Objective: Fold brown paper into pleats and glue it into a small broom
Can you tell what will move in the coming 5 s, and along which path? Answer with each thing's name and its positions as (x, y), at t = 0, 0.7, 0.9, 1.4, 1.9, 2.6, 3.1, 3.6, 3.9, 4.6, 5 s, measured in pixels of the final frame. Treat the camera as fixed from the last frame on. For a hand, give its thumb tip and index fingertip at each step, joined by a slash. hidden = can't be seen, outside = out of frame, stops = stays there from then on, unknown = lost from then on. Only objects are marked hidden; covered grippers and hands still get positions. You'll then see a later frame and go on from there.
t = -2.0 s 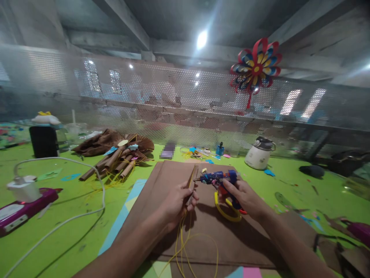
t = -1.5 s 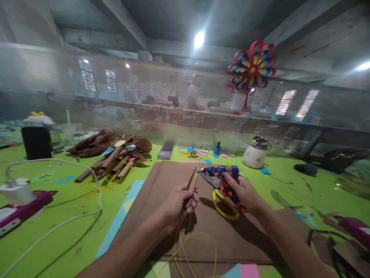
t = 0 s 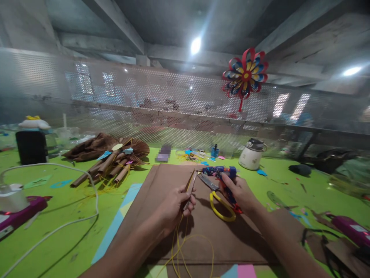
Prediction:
right hand: (221, 174)/(223, 191) (222, 174)/(224, 190) (222, 173)/(224, 187) (220, 178)/(222, 194) (221, 176)/(223, 192) (221, 176)/(224, 193) (222, 175)/(226, 193) (222, 176)/(228, 193) (220, 178)/(229, 198) (225, 174)/(223, 186) (224, 175)/(220, 184)

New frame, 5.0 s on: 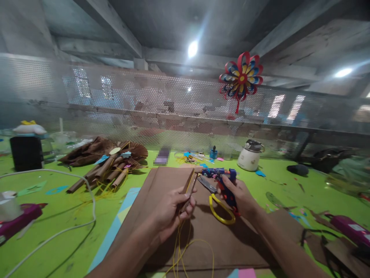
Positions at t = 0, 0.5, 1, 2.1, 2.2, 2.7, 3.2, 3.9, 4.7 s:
pleated brown paper bundle tied with yellow string: (188, 191) (185, 189) (188, 189) (185, 187) (185, 186) (187, 186) (186, 186) (185, 184) (186, 189)
blue hot glue gun: (223, 177) (219, 180) (223, 177) (217, 183) (217, 185) (222, 179) (220, 182) (222, 184) (218, 188)
right hand: (223, 177)/(219, 187) (220, 183)/(215, 194) (223, 177)/(219, 184) (218, 186)/(219, 200) (218, 188)/(216, 200) (221, 182)/(222, 197) (219, 186)/(220, 198) (220, 186)/(219, 194) (221, 198)/(220, 187)

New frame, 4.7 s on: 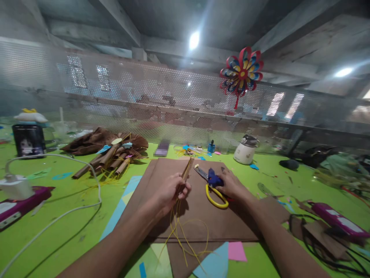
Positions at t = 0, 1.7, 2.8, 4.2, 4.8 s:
pleated brown paper bundle tied with yellow string: (184, 175) (200, 187) (200, 188) (186, 178) (192, 176)
left hand: (187, 185)/(188, 181) (203, 191)/(200, 196) (203, 191)/(197, 198) (189, 175)/(193, 180) (196, 180)/(201, 179)
right hand: (216, 187)/(216, 177) (208, 173)/(205, 171) (206, 175)/(205, 174) (212, 234)/(217, 234) (191, 197)/(188, 199)

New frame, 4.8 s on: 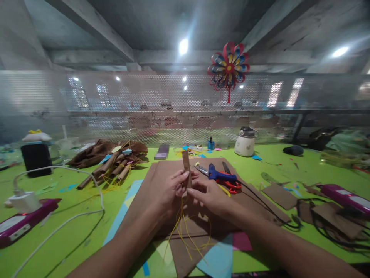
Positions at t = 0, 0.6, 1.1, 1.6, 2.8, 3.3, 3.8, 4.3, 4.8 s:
pleated brown paper bundle tied with yellow string: (187, 171) (188, 173) (193, 172) (194, 170) (189, 172) (184, 172) (180, 173) (173, 168) (175, 168)
blue hot glue gun: (217, 174) (217, 174) (217, 174) (217, 174) (217, 174) (213, 171) (214, 171) (205, 168) (201, 170)
left hand: (191, 174)/(196, 173) (187, 180)/(192, 173) (180, 173)/(180, 171) (170, 165)/(165, 162) (191, 174)/(191, 177) unknown
right hand: (187, 192)/(186, 194) (188, 189)/(194, 195) (193, 182)/(197, 188) (193, 182)/(197, 188) (186, 191)/(191, 198) (217, 174)/(216, 173) (219, 176)/(218, 170) (204, 177)/(204, 186) (200, 179)/(203, 186)

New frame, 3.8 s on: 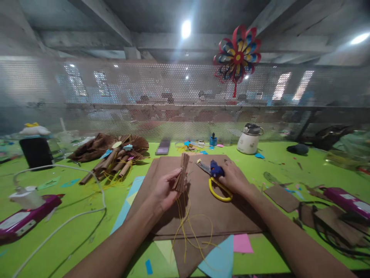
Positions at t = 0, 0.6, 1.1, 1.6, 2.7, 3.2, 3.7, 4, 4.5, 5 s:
pleated brown paper bundle tied with yellow string: (182, 174) (175, 169) (177, 169) (179, 171) (176, 160) stops
blue hot glue gun: (216, 170) (208, 172) (205, 174) (205, 175) (211, 176) (210, 178) (212, 176) (212, 175) (223, 177) (218, 175)
left hand: (183, 172)/(184, 172) (176, 168)/(179, 166) (180, 169)/(180, 168) (181, 169)/(180, 168) (178, 161)/(179, 159) (174, 160)/(175, 157) (181, 160)/(182, 156) (180, 161)/(180, 158) (176, 159)/(177, 156) (178, 159)/(178, 154)
right hand: (222, 175)/(220, 169) (208, 181)/(207, 189) (204, 183)/(206, 189) (204, 183)/(203, 185) (193, 184)/(192, 189) (192, 186)/(191, 189) (193, 185)/(193, 188) (196, 182)/(196, 182) (203, 180)/(205, 177) (199, 180)/(199, 184)

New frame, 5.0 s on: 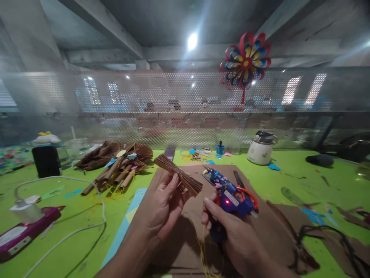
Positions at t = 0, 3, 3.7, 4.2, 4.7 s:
pleated brown paper bundle tied with yellow string: (179, 174) (171, 169) (169, 170) (168, 170) (174, 174)
blue hot glue gun: (229, 197) hidden (233, 219) (232, 222) (230, 230)
left hand: (182, 175)/(182, 169) (169, 172)/(171, 167) (167, 173)/(172, 169) (166, 174)/(172, 169) (174, 180)/(180, 175)

